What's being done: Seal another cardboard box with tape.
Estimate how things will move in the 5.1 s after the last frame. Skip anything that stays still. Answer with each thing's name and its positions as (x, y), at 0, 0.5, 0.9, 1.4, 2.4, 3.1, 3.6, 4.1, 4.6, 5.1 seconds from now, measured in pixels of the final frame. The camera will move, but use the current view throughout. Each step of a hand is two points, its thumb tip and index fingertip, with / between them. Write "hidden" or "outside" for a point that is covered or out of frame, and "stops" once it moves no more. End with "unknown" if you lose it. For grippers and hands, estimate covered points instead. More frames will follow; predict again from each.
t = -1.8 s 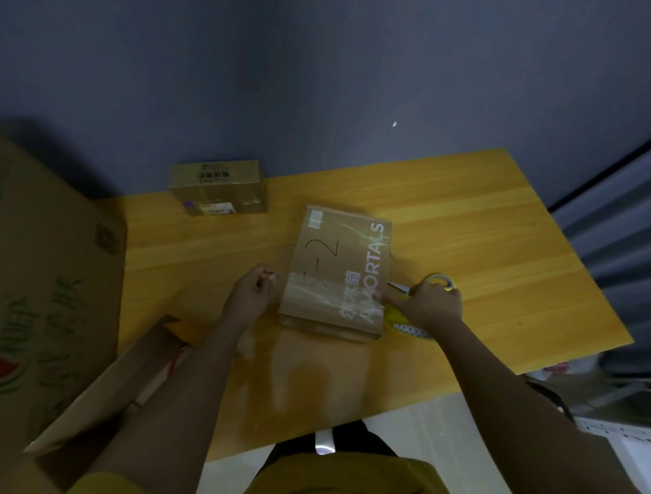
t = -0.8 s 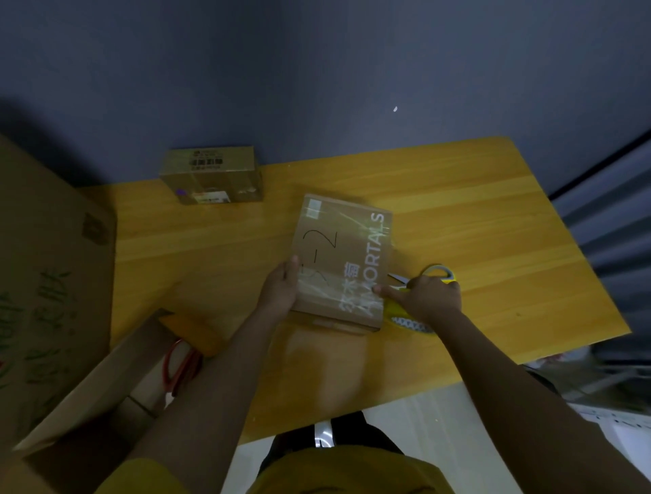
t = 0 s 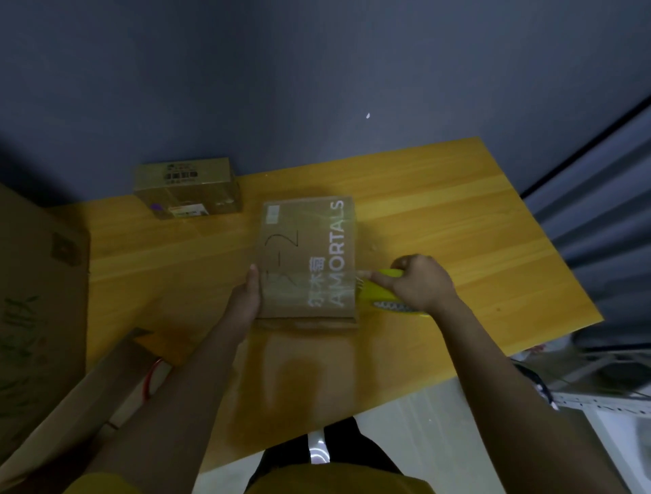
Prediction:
AMORTALS cardboard box: (307, 261) (282, 254) (265, 264) (261, 277) (255, 275) (258, 268) (259, 255) (266, 259) (313, 242) (298, 260)
yellow tape roll: (392, 292) (327, 258) (310, 260) (277, 258) (361, 261) (346, 279) (345, 269) (337, 273) (364, 239) (291, 270)
left hand: (253, 262)/(268, 283) (244, 258)/(247, 237) (284, 312)/(276, 231) (279, 307)/(258, 220) (258, 322)/(226, 247) (258, 308)/(226, 248) (305, 257)/(285, 226) (315, 260)/(233, 242) (297, 253)/(251, 243) (273, 295)/(267, 259)
right hand: (363, 271)/(391, 266) (276, 239)/(280, 228) (263, 230)/(275, 223) (235, 236)/(267, 233) (311, 252)/(343, 217) (310, 268)/(334, 247) (307, 262)/(330, 257) (324, 266)/(330, 267) (343, 227)/(346, 222) (259, 260)/(283, 258)

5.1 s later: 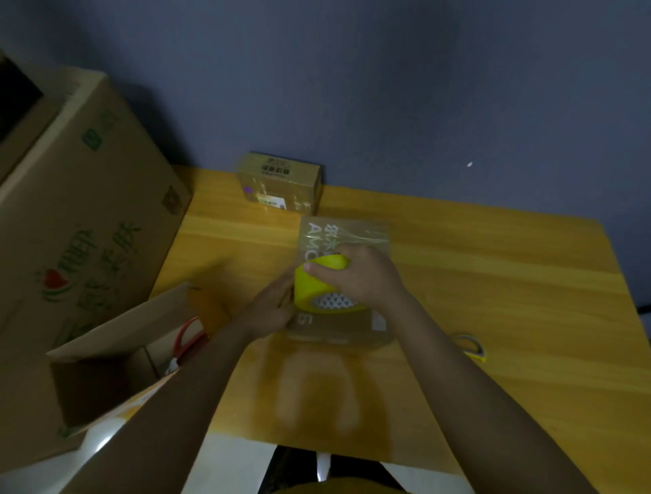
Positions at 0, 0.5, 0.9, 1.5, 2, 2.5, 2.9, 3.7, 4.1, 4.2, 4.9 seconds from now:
AMORTALS cardboard box: (342, 279) (341, 284) (344, 284) (346, 280) (348, 276) (348, 274) (348, 272) (372, 272) (341, 289) (332, 295) (314, 299)
yellow tape roll: (330, 285) (350, 300) (443, 330) (437, 325) (432, 324) (429, 323) (423, 322) (466, 283) (386, 296) (359, 299) (427, 306)
left hand: (307, 302)/(315, 267) (318, 332)/(314, 263) (323, 331)/(314, 265) (324, 331)/(312, 265) (339, 308)/(306, 264) (394, 293)/(388, 265) (415, 336)/(388, 270) (447, 324)/(422, 262) (349, 348)/(340, 285) (333, 351)/(319, 290) (311, 354)/(297, 268)
right hand: (304, 265)/(328, 272) (319, 274)/(347, 282) (393, 302)/(442, 314) (391, 299)/(431, 309) (391, 296)/(427, 312) (392, 296)/(414, 307) (413, 302)/(419, 301) (436, 274)/(461, 258) (343, 295)/(354, 261) (338, 304)/(345, 259) (377, 277)/(411, 259)

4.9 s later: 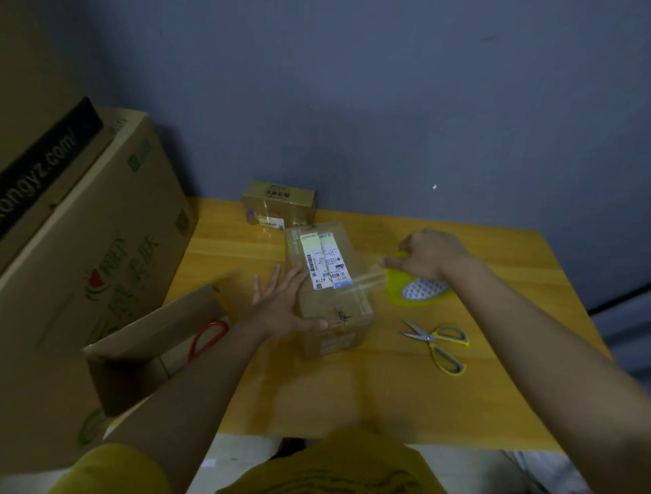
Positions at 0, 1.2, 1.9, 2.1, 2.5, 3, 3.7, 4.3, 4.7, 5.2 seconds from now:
AMORTALS cardboard box: (328, 285) (327, 275) (331, 279) (338, 280) (343, 280) (306, 277) (331, 285) (331, 283) (334, 281) (336, 279)
yellow tape roll: (419, 282) (387, 295) (382, 311) (389, 309) (400, 297) (338, 274) (323, 278) (350, 275) (419, 280) (410, 292)
left hand: (331, 328)/(309, 264) (353, 275)/(336, 248) (316, 267)/(284, 257) (333, 269)/(292, 258) (323, 262)/(297, 255) (265, 266)/(257, 256) (298, 290)/(290, 267) (322, 323)/(303, 271) stops
right hand: (379, 260)/(402, 249) (369, 285)/(379, 290) (367, 290)/(371, 288) (375, 289)/(379, 287) (371, 284)/(394, 295) (315, 270)/(324, 253) (300, 267)/(316, 262) (322, 252)/(343, 264) (379, 269)/(417, 273) (377, 281)/(406, 282)

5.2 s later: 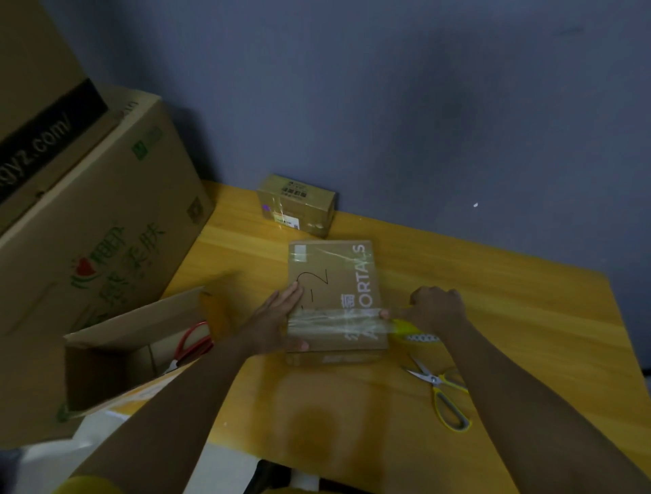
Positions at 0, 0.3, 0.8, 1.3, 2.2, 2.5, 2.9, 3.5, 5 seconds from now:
AMORTALS cardboard box: (335, 299) (336, 298) (337, 297) (340, 294) (339, 296) (339, 294) (360, 283) (343, 282) (319, 280)
yellow tape roll: (417, 329) (414, 333) (411, 333) (414, 335) (410, 333) (409, 331) (424, 292) (383, 289) (388, 318)
left hand: (310, 349)/(300, 285) (316, 342)/(301, 286) (334, 309)/(308, 283) (386, 312)/(379, 280) (304, 294)/(286, 289) (302, 292)/(299, 290) (316, 292)/(323, 298) (359, 326)/(357, 252) (305, 316)/(304, 260)
right hand: (379, 311)/(416, 314) (379, 313)/(414, 323) (381, 314)/(407, 316) (385, 313)/(404, 316) (394, 312)/(399, 312) (401, 305)/(405, 314) (397, 264)/(418, 270) (346, 250)/(364, 254) (354, 292)/(388, 287)

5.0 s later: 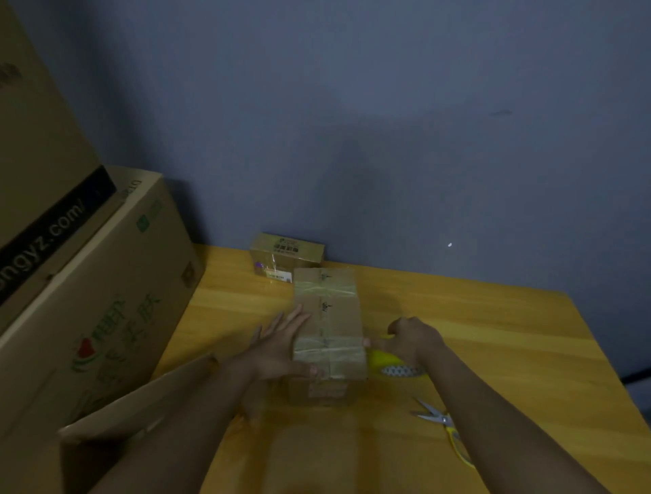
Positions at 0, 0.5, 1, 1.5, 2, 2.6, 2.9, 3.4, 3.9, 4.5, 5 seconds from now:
AMORTALS cardboard box: (328, 331) (324, 326) (322, 326) (322, 327) (348, 332) (354, 350) (361, 353) (364, 355) (369, 354) (369, 349) (367, 347)
yellow tape roll: (397, 361) (391, 361) (388, 361) (394, 360) (417, 352) (348, 357) (349, 363) (436, 366) (450, 359) (460, 379) (448, 375)
left hand: (320, 369)/(309, 313) (339, 330)/(305, 306) (367, 345)/(364, 314) (362, 323)/(333, 301) (377, 331)/(334, 302) (325, 371)/(318, 320) (327, 408)/(326, 338) (341, 412)/(330, 334) (352, 410)/(334, 334) (353, 407)/(334, 334) (364, 356)/(335, 333)
right hand: (362, 338)/(390, 330) (362, 340)/(381, 331) (363, 342)/(380, 343) (393, 334)/(393, 331) (416, 326)/(417, 339) (320, 331)/(332, 322) (325, 334)/(337, 333) (386, 348)/(424, 348) (416, 345)/(436, 328) (419, 364)/(459, 363) (421, 363)/(434, 361)

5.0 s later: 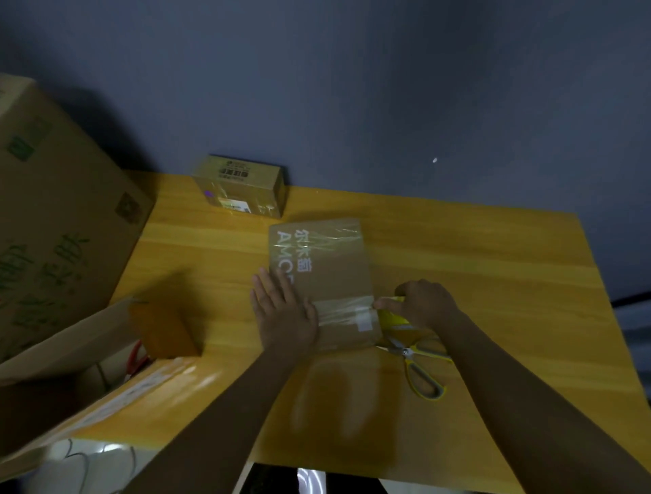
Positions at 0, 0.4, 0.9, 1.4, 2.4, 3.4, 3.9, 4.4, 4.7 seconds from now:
AMORTALS cardboard box: (323, 283) (321, 279) (329, 254) (344, 264) (337, 264) stops
yellow tape roll: (405, 314) (403, 317) (381, 331) (336, 364) (335, 370) (337, 369) (335, 370) (340, 376) (401, 363)
yellow-handled scissors: (416, 361) (416, 361) (416, 361) (416, 361) (400, 347) (364, 327) (391, 354) (396, 363) hidden
left hand: (305, 296)/(277, 272) (348, 290)/(337, 256) (345, 271)/(360, 246) (339, 294)/(321, 257) (326, 340)/(312, 330) (335, 351)/(301, 322) (330, 349)/(317, 331) (322, 345)/(325, 350) (367, 339)/(378, 332)
right hand: (371, 302)/(396, 296) (371, 302)/(392, 295) (365, 304)/(377, 320) (331, 342)/(339, 365) (396, 361)/(413, 353) (363, 333)/(384, 314) (394, 359)/(409, 357) (337, 366)/(339, 344) (403, 351)/(402, 332)

